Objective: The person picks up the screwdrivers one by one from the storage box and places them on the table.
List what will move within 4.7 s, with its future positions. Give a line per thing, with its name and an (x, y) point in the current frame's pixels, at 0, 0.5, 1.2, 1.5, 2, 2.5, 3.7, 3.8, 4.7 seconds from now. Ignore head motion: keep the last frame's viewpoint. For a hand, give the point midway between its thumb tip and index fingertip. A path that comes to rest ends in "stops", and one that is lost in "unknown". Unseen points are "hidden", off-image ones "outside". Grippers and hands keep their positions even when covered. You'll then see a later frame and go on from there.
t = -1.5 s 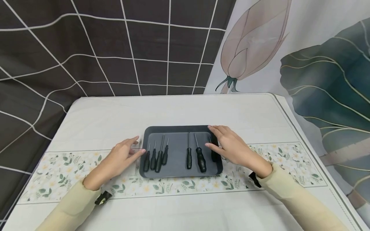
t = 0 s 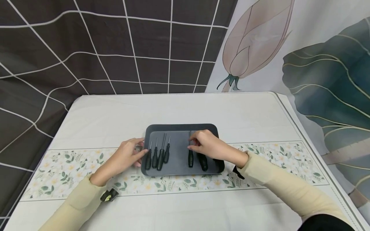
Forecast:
right hand: (189, 145) (182, 145) (175, 150) (172, 151) (170, 152) (169, 153) (169, 154) (169, 154) (172, 149)

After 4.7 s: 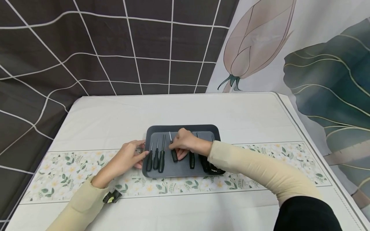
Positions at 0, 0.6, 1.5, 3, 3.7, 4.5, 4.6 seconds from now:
small black-handled screwdriver: (173, 151) (174, 149) (181, 142) (218, 139) (231, 146) (231, 150) (231, 150)
right hand: (173, 151) (173, 148) (182, 141) (219, 137) (233, 144) (232, 149) (232, 149)

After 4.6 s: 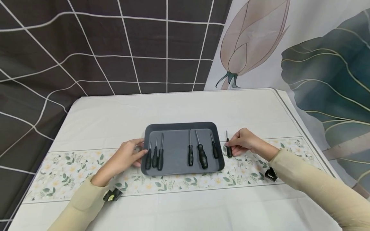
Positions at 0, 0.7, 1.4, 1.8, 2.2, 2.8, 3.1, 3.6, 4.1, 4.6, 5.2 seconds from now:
small black-handled screwdriver: (229, 147) (227, 147) (225, 147) (217, 141) stops
right hand: (230, 146) (229, 147) (230, 143) (228, 136) (221, 131) (201, 131) (189, 137) (175, 145) (166, 151) (162, 156) (162, 156)

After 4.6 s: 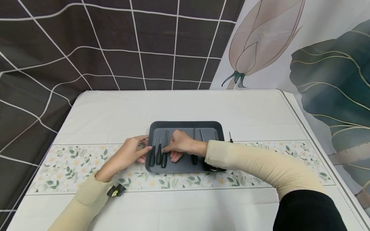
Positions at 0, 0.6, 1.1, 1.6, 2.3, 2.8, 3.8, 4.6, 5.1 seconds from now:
long screwdriver with ribbed black handle: (165, 154) (165, 154) (165, 154) (167, 154) (169, 153) (169, 153) (172, 151) (178, 147) (187, 145)
right hand: (167, 154) (166, 154) (165, 154) (167, 155) (169, 153) (170, 152) (171, 152) (178, 148) (188, 146)

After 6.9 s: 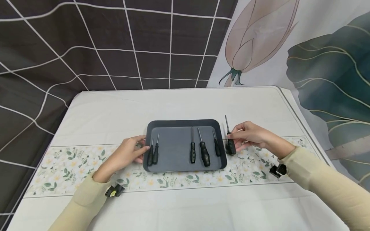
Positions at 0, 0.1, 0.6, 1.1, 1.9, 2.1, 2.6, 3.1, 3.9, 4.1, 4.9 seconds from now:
long screwdriver with ribbed black handle: (230, 140) (234, 140) (241, 140) (245, 140) (246, 141) (246, 140) (245, 139) (244, 141) (242, 142) (235, 136) (235, 136)
right hand: (233, 139) (235, 139) (243, 139) (245, 139) (245, 142) (244, 142) (244, 142) (244, 143) (246, 140) (246, 139) (236, 136)

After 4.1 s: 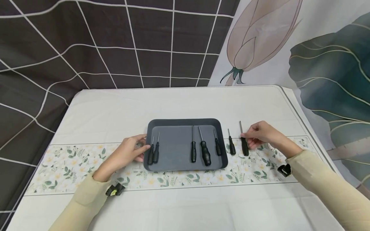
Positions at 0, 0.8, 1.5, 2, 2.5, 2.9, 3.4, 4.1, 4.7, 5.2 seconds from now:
right hand: (247, 138) (237, 136) (222, 133) (209, 132) (190, 135) (180, 139) (170, 144) (160, 148) (158, 150) (157, 151)

